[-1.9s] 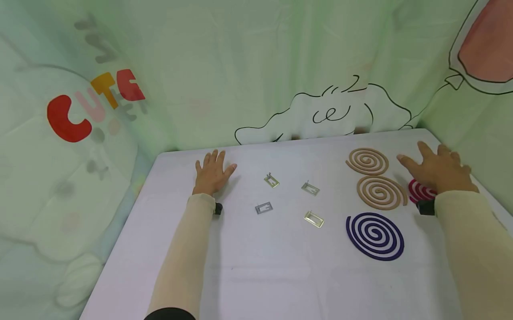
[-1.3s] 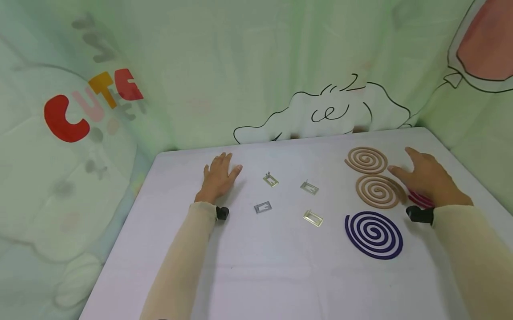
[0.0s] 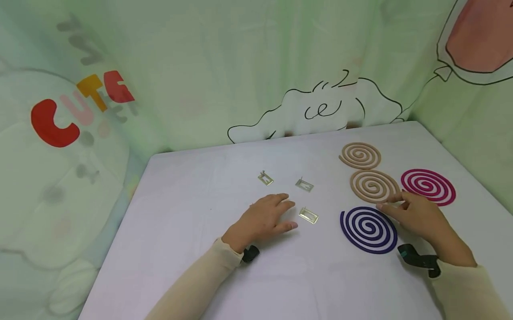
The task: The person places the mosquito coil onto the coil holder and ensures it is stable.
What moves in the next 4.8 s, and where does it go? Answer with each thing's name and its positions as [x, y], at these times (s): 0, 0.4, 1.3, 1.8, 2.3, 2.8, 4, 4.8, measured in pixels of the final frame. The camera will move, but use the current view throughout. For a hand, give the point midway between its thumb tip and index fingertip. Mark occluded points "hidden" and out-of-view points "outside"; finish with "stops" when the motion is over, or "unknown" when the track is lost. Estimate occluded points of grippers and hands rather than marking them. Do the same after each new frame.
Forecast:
left hand: [306, 214] [310, 224] [317, 232] unknown
right hand: [396, 205] [390, 213] [388, 218] stops

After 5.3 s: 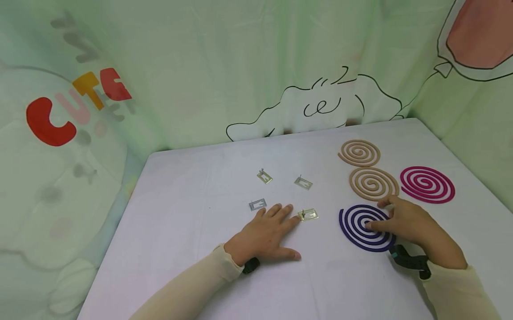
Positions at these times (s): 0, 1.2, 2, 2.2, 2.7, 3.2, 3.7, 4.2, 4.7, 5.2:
purple mosquito coil: [367, 228] [367, 223] [356, 219] [353, 218] [350, 212] [343, 209] [332, 207] [322, 208] [314, 211] [312, 211]
right hand: [385, 216] [381, 213] [369, 204] [366, 203] [362, 198] [354, 193] [342, 191] [332, 193] [324, 195] [320, 196]

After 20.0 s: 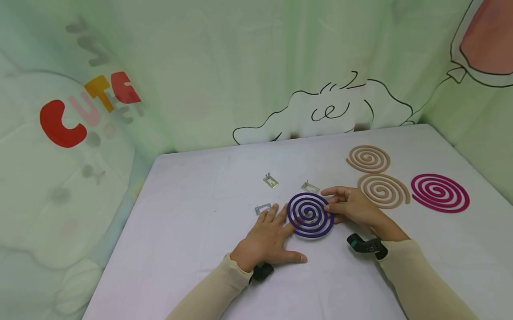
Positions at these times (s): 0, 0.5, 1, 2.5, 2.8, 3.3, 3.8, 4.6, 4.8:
purple mosquito coil: [310, 214] [309, 212] [308, 210] hidden [302, 202] [302, 201] [302, 198] hidden hidden
silver metal coil holder: [311, 188] [311, 188] [311, 188] [311, 184] [311, 184] [314, 186] [325, 193] [329, 212] [329, 214]
right hand: [334, 200] [332, 198] [331, 195] [321, 179] [319, 180] [326, 182] [337, 186] [341, 203] [340, 205]

